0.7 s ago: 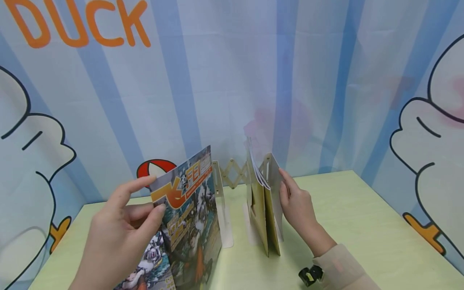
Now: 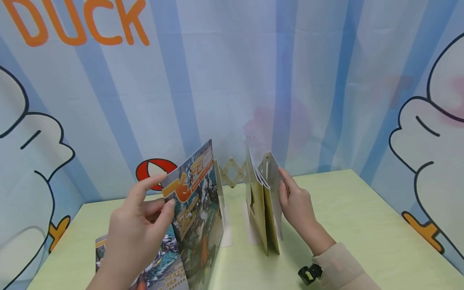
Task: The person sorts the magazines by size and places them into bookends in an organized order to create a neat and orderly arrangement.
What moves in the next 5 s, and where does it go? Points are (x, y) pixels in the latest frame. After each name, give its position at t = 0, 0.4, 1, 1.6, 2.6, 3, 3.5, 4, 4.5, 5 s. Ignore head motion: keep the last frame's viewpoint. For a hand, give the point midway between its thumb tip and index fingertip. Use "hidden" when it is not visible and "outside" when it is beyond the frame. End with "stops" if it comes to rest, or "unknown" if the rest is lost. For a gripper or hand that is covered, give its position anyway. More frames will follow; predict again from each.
illustrated magazine with orange title and purple back: (197, 217) (204, 214) (216, 209) (223, 196) (227, 198) stops
left hand: (175, 185) (184, 185) (209, 185) (227, 191) (234, 195) (235, 198) (234, 200) (225, 200) (209, 199) (198, 199)

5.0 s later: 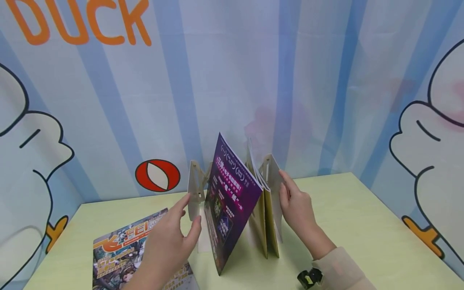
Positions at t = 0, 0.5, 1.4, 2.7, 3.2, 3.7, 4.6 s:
left hand: (198, 201) (185, 203) (164, 209) (144, 220) (134, 228) (132, 234) (129, 246)

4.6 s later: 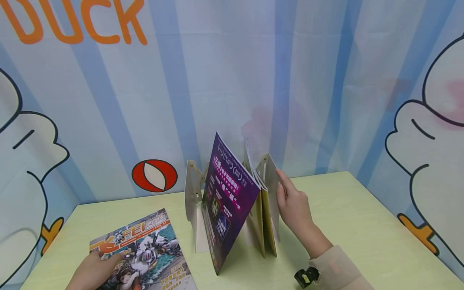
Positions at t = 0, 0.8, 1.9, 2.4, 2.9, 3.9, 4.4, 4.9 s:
illustrated magazine with orange title: (138, 260) (136, 260) (147, 261) (149, 260) (149, 259) (154, 253) (157, 254) (157, 256)
left hand: (126, 247) (102, 244) (106, 230) (111, 223) (113, 219) (120, 212) stops

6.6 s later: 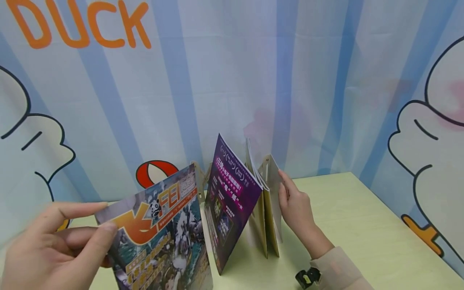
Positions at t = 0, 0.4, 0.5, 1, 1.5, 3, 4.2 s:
illustrated magazine with orange title: (163, 244) (172, 238) (174, 237) (178, 229) (182, 225) (202, 206) hidden
left hand: (117, 211) (135, 201) (137, 200) (144, 194) (149, 186) (188, 180) unknown

